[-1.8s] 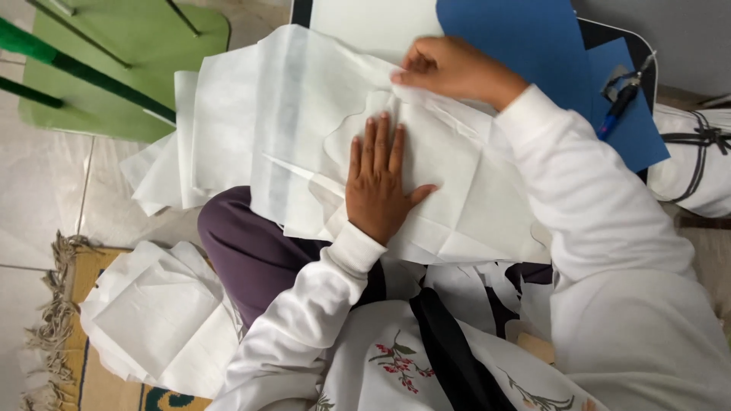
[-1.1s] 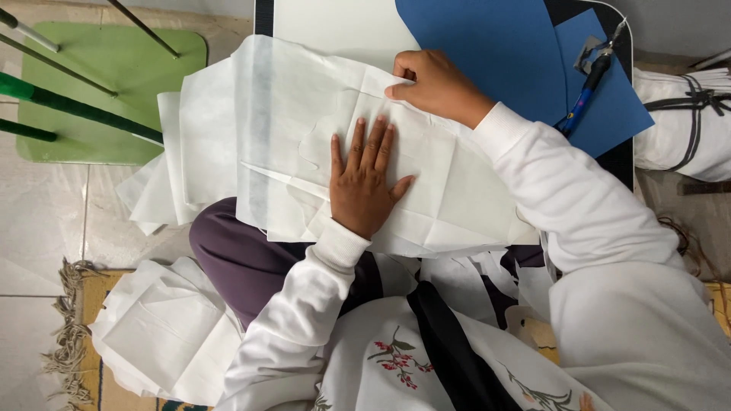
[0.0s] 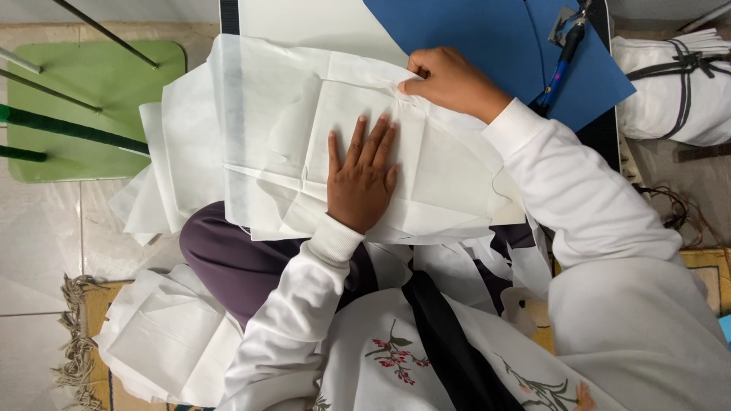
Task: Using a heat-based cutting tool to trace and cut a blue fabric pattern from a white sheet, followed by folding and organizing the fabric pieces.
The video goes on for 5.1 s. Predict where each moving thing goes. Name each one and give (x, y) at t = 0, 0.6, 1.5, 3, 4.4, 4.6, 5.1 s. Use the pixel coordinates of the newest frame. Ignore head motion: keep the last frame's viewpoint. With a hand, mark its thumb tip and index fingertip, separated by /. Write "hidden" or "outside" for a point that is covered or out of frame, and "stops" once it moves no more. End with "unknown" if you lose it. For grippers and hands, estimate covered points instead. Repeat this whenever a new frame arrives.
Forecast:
scalloped white fabric cutout: (379, 158) (383, 159) (392, 163) (390, 161) (381, 145) stops
long white fabric sheet: (234, 123) (240, 126) (251, 129) (251, 128) (274, 129) (263, 129) (260, 128)
left hand: (396, 162)/(393, 124) (398, 164)/(397, 126) (425, 173)/(428, 136) (414, 176)/(448, 145) (457, 182)/(469, 157) (456, 181)/(473, 151) (453, 183)/(473, 150)
right hand: (402, 89)/(428, 84) (423, 92)/(433, 89) (434, 115)/(470, 99) (453, 122)/(491, 105) (506, 160)/(505, 160) (490, 161)/(493, 155) (494, 156)/(497, 158)

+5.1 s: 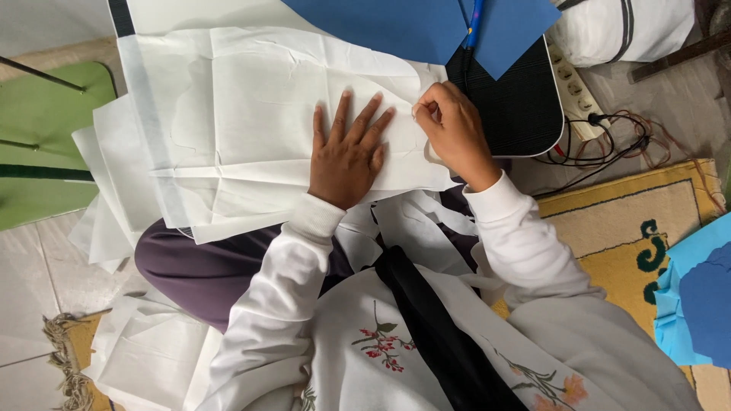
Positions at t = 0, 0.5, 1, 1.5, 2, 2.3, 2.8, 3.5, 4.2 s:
scalloped white fabric cutout: (297, 119) (298, 121) (302, 125) (298, 124) (298, 129) (296, 131) (267, 145) (257, 157) (268, 155)
long white fabric sheet: (151, 126) (149, 130) (150, 134) (150, 133) (146, 146) (142, 151) (116, 192) (102, 215) (119, 201)
left hand: (383, 145)/(395, 107) (384, 144)/(394, 106) (385, 142)/(394, 105) (326, 154)/(345, 120) (334, 145)/(337, 107) (330, 140)/(332, 102) (262, 253)/(250, 248) (271, 241)/(256, 227) (304, 225)/(296, 214)
right hand: (418, 109)/(422, 110) (426, 127)/(429, 122) (433, 134)/(442, 130) (398, 203)/(397, 176) (398, 196)/(395, 199) (388, 222)/(387, 201) (282, 197)/(255, 186) (278, 210)/(251, 189) (281, 201)/(259, 184)

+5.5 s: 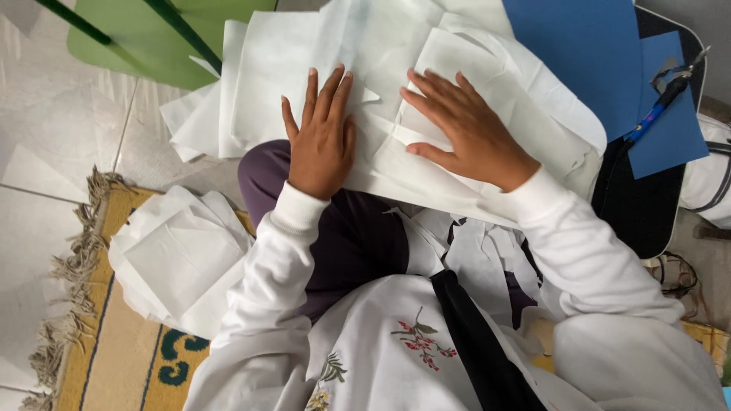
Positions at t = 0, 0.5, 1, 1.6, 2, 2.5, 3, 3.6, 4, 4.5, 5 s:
scalloped white fabric cutout: (457, 114) (469, 114) (460, 116) (473, 129) (493, 142) (459, 147) (466, 138) (449, 145) stops
long white fabric sheet: (320, 63) (328, 37) (329, 35) (344, 35) (373, 37) (347, 53) (358, 44) stops
left hand: (346, 122)/(348, 77) (345, 86)/(353, 58) (355, 92)/(362, 48) (356, 93)/(367, 44) (450, 153)/(402, 99) (401, 155)/(378, 103) (395, 125)/(374, 66) (485, 164)/(475, 110) (488, 170)/(477, 111) stops
right hand: (409, 151)/(402, 99) (411, 154)/(409, 111) (404, 146)/(396, 94) (436, 164)/(420, 132) (476, 138)/(459, 108) (493, 87)/(499, 96) (521, 101)/(522, 107) (491, 99)/(509, 110) (494, 95)/(509, 106) (499, 95)/(513, 103) (507, 95)/(518, 99)

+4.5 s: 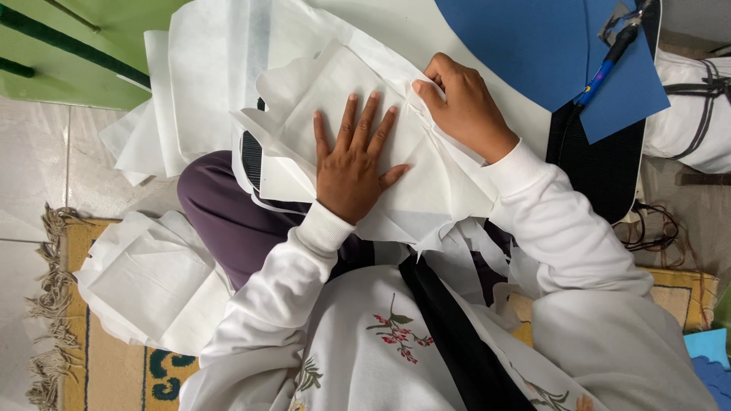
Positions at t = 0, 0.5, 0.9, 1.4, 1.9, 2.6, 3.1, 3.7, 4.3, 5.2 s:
scalloped white fabric cutout: (365, 139) (369, 141) (372, 146) (371, 148) (368, 147) (368, 147) (363, 144) (365, 145) (347, 165) (329, 179)
long white fabric sheet: (251, 59) (250, 59) (248, 59) (249, 60) (248, 64) (250, 64) (243, 69) (245, 67) (232, 73) (229, 82)
left hand: (416, 166)/(395, 106) (416, 166)/(395, 108) (412, 170)/(396, 111) (414, 185)/(397, 114) (415, 191)/(404, 120) (418, 191)/(404, 119) (415, 192)/(401, 119) (415, 192)/(397, 118) (377, 184)/(332, 120) (242, 180)/(222, 166)
right hand: (418, 83)/(435, 89) (423, 84)/(438, 85) (448, 113)/(456, 110) (435, 120)/(451, 120) (430, 118)/(444, 123) (441, 110)/(441, 68) (417, 117)/(418, 119) (428, 118)/(430, 113) (417, 119)/(420, 121) (410, 156)/(410, 132)

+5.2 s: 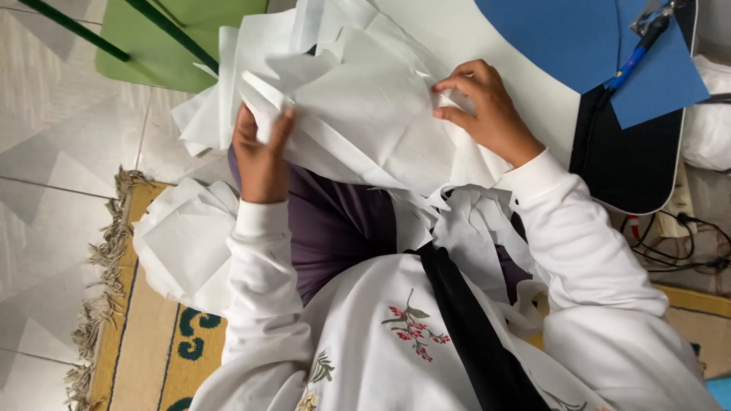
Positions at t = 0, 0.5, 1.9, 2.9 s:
scalloped white fabric cutout: (360, 114) (318, 99) (200, 253) (191, 253)
long white fabric sheet: (286, 40) (240, 62) (247, 98) (290, 65)
left hand: (287, 108)/(272, 96) (269, 131)/(245, 110) (186, 275)/(145, 267) (229, 208)/(191, 199)
right hand: (436, 113)/(437, 90) (396, 158)/(387, 114) (399, 167)/(392, 141) (461, 148)/(478, 107)

